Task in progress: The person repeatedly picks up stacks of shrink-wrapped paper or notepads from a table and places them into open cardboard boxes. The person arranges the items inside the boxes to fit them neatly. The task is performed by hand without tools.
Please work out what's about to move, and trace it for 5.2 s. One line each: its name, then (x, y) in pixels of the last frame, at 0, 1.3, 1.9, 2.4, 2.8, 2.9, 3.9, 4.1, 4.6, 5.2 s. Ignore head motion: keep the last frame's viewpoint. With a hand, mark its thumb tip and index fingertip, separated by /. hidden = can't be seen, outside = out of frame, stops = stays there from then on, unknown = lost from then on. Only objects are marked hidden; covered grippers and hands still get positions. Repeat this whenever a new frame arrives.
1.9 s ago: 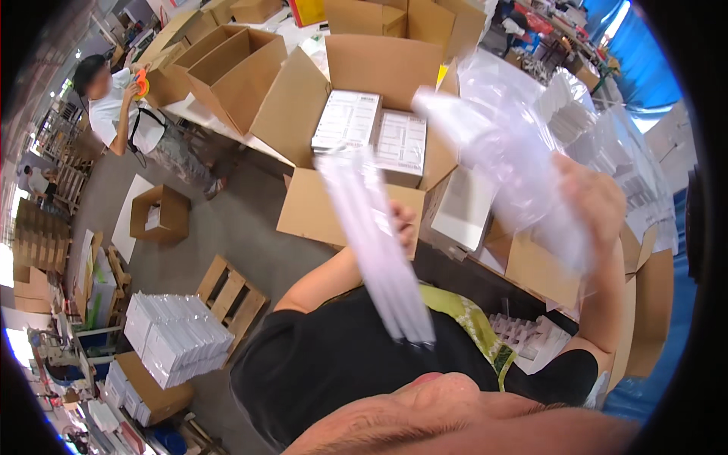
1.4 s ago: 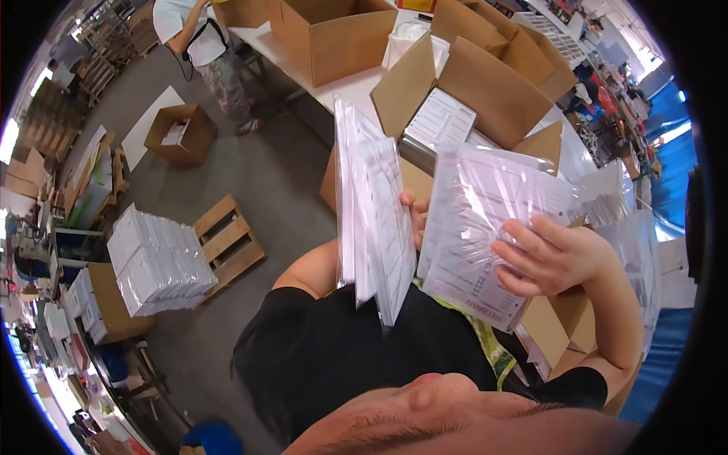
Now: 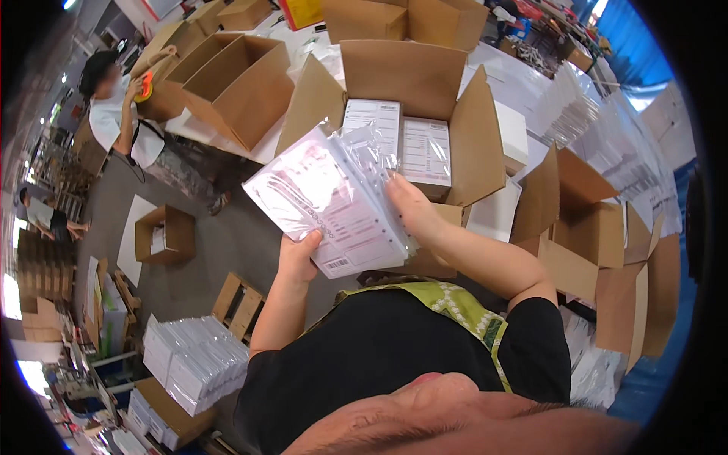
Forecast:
stack of shrink-wrapped planner refills: (332, 202) (344, 76) (400, 89) (425, 122) (433, 131) (432, 132) (427, 140) stops
left hand: (319, 230)/(318, 198) (353, 116)/(327, 88) (382, 98)/(367, 79) (415, 112)/(412, 120) (423, 120)/(421, 133) (423, 123)/(418, 137) (425, 169)/(429, 138) unknown
right hand: (375, 198)/(376, 163) (377, 111)/(396, 63) (394, 63)/(380, 33) (447, 141)/(444, 144) (453, 154)/(448, 157) (453, 155)/(448, 158) (439, 167)/(438, 174) (440, 160)/(432, 162) (493, 222)/(458, 207) (518, 199)/(517, 201)

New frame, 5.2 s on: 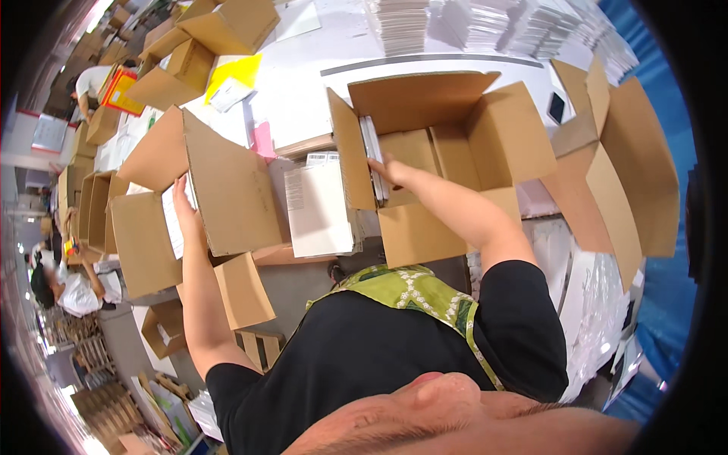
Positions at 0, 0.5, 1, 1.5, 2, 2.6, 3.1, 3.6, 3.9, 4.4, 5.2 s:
stack of shrink-wrapped planner refills: (216, 193) (201, 207) stops
small bundle of shrink-wrapped planner refills: (372, 157) (425, 140) (260, 262) (189, 278) (196, 356) (205, 385) (192, 279) (179, 213) (179, 219) (173, 217) (174, 225)
left hand: (198, 189)/(188, 173) (258, 269)/(245, 255) (244, 278)/(252, 238) (164, 312)/(166, 285) (195, 337)/(170, 325) (202, 374)/(184, 344) (172, 278)/(171, 252) (179, 238)/(174, 229) (207, 252)/(184, 232) (204, 237)/(191, 206) (149, 190)/(150, 166)
right hand: (368, 161)/(381, 155) (450, 142)/(445, 125) (350, 232)/(341, 195) (215, 248)/(208, 217) (203, 331)/(183, 326) (186, 288)/(179, 266) (223, 273)/(226, 273) (197, 209)/(208, 200) (202, 217)/(206, 213) (196, 236)/(201, 215) (270, 323)/(252, 312)

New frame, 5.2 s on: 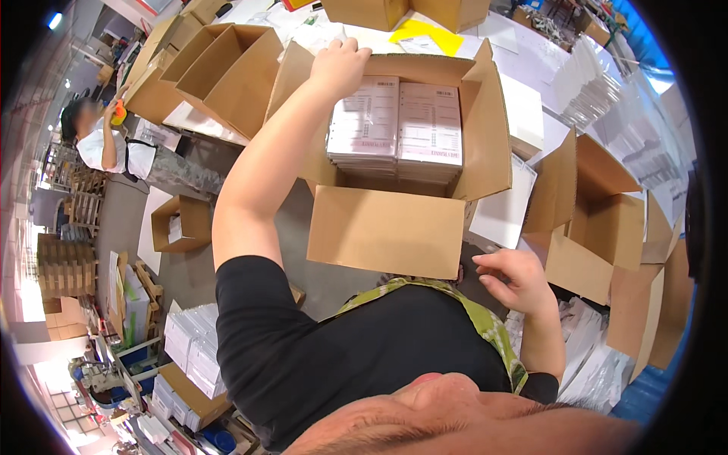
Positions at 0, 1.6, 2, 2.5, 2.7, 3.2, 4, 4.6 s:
small bundle of shrink-wrapped planner refills: hidden hidden (639, 297) (639, 297) (639, 297) (639, 293) (661, 281) (507, 344)
left hand: (349, 67)/(367, 47) (565, 227)/(578, 188) (625, 305)/(647, 293) (622, 298)/(637, 283) (624, 300)/(636, 285) (626, 299)/(638, 285) (634, 277)/(639, 251) (447, 266)/(478, 253)
right hand: (481, 279)/(476, 260) (673, 313)/(677, 306) (623, 321)/(635, 313) (638, 274)/(641, 268) (613, 299)/(625, 274) (629, 299)/(633, 281) (626, 308)/(632, 300) (530, 274)/(521, 246)

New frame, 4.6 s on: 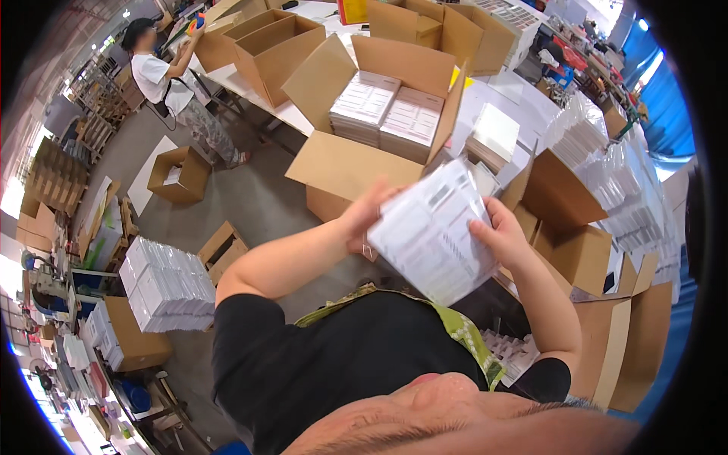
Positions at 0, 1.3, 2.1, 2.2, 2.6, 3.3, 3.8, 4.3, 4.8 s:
small bundle of shrink-wrapped planner refills: (436, 233) (417, 113) (407, 112) stops
thick stack of shrink-wrapped planner refills: hidden hidden hidden hidden (593, 341) (561, 347) (555, 352) (574, 346) (612, 343)
left hand: (393, 179)/(425, 192) (386, 144)/(409, 115) (405, 115)/(418, 85) (435, 111)/(445, 86) (580, 325)/(608, 311) (580, 334)/(596, 326) (579, 333)/(596, 327) (575, 332)/(599, 328) (580, 332)/(604, 317)
right hand: (472, 220)/(468, 204) (523, 282)/(523, 265) (608, 343)/(610, 334) (625, 345)/(627, 337) (611, 341)/(614, 342) (566, 357)/(564, 362) (565, 359)/(555, 364) (582, 354)/(575, 352) (617, 353)/(614, 353)

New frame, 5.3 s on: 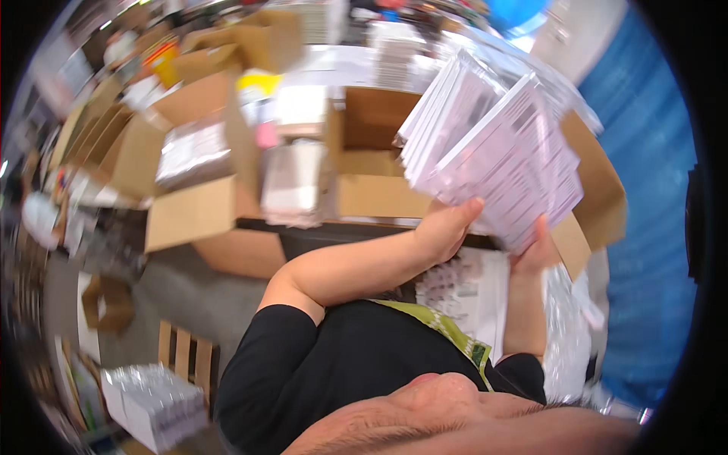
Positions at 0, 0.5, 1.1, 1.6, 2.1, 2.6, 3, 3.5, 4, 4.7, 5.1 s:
thick stack of shrink-wrapped planner refills: (489, 154) (224, 307) (237, 289) (234, 265) (181, 259) (170, 235) (169, 100) (202, 112) (222, 123) (216, 127) (226, 141)
left hand: (483, 204)/(483, 166) (185, 374)/(190, 311) (179, 349)/(198, 262) (176, 321)/(202, 231) (125, 291)/(164, 223) (137, 269)/(152, 234) (137, 142)/(127, 101) (174, 131)/(176, 115) (205, 151)/(188, 126) (184, 162)/(182, 133) (200, 175)/(185, 142)
right hand: (545, 216)/(537, 195) (341, 360)/(270, 259) (241, 276)/(200, 248) (252, 266)/(219, 229) (178, 264)/(154, 223) (164, 279)/(153, 193) (170, 129)/(189, 76) (198, 125)/(222, 87) (206, 137)/(225, 115) (195, 153)/(217, 129) (215, 164)/(237, 140)

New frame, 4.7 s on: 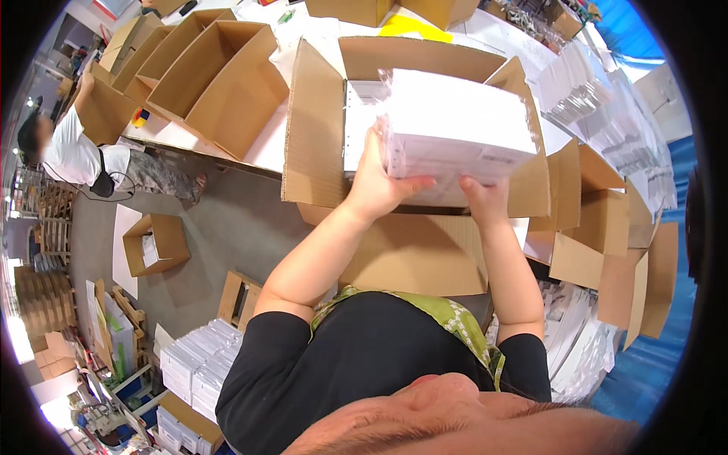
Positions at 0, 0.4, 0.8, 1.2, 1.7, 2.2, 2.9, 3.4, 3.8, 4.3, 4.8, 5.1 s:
thick stack of shrink-wrapped planner refills: (455, 131) (458, 152) (424, 140) (424, 154) (431, 152) (442, 170) (413, 187) (398, 184) (396, 187) (379, 187) stops
left hand: (435, 186)/(405, 119) (437, 196)/(401, 131) (414, 176)/(380, 121) (404, 194)/(374, 134) (403, 196)/(370, 138) (398, 231)/(371, 181) (378, 227)/(382, 150) (376, 210)/(396, 156) (377, 212)/(398, 156) (361, 210)/(389, 156) (366, 209)/(387, 159) (370, 215)/(384, 163)
right hand: (454, 179)/(470, 145) (460, 190)/(476, 157) (435, 164)/(449, 134) (428, 191)/(438, 158) (439, 191)/(446, 156) (460, 210)/(465, 174) (414, 197)/(410, 181) (419, 228)/(425, 187) (419, 211)/(407, 194) (425, 200)/(412, 189) (415, 203)/(410, 203) (411, 204)/(407, 205)

